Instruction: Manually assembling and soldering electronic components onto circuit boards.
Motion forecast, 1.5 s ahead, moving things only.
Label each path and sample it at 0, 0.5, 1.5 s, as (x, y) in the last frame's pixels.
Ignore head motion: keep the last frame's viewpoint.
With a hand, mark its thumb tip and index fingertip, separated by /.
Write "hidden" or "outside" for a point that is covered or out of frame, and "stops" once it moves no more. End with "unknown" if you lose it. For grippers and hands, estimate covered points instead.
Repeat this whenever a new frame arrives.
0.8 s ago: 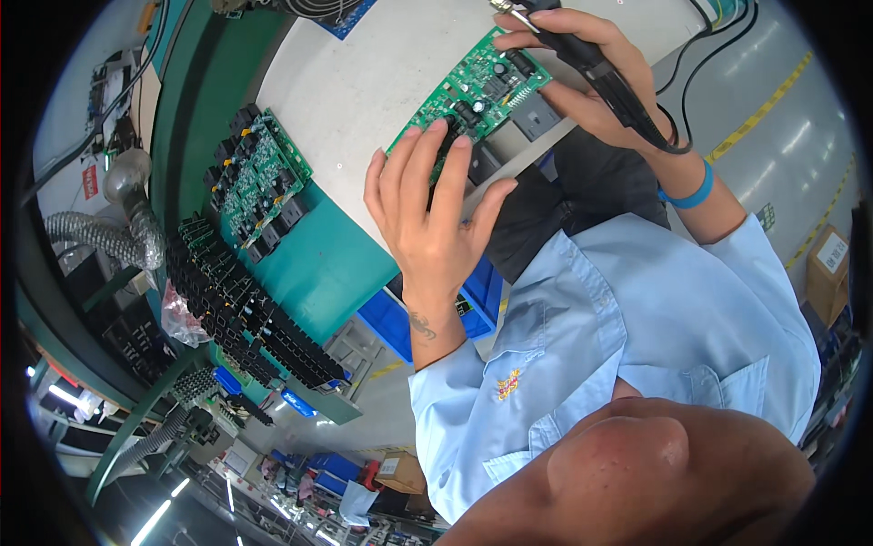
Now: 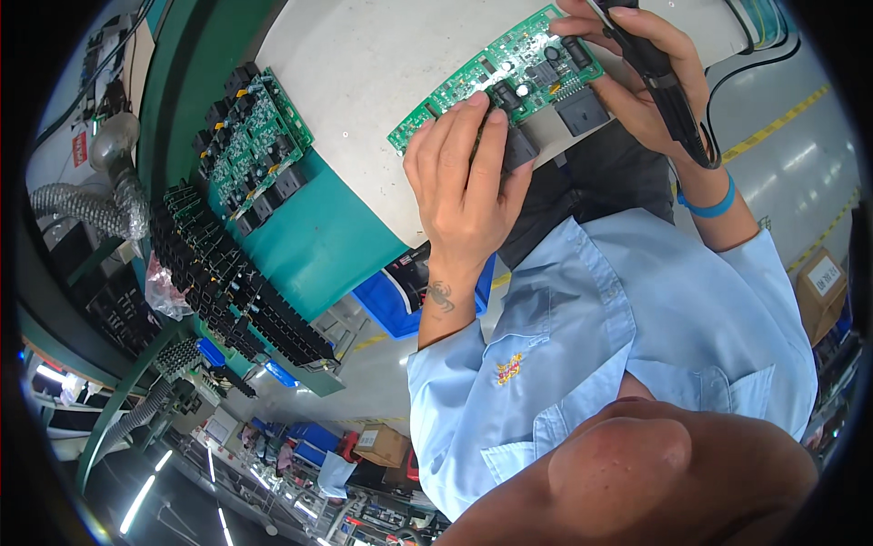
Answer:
left hand: (523, 153)/(503, 116) (523, 159)/(512, 121) (501, 155)/(477, 101)
right hand: (566, 56)/outside (588, 63)/(587, 3) (565, 47)/outside

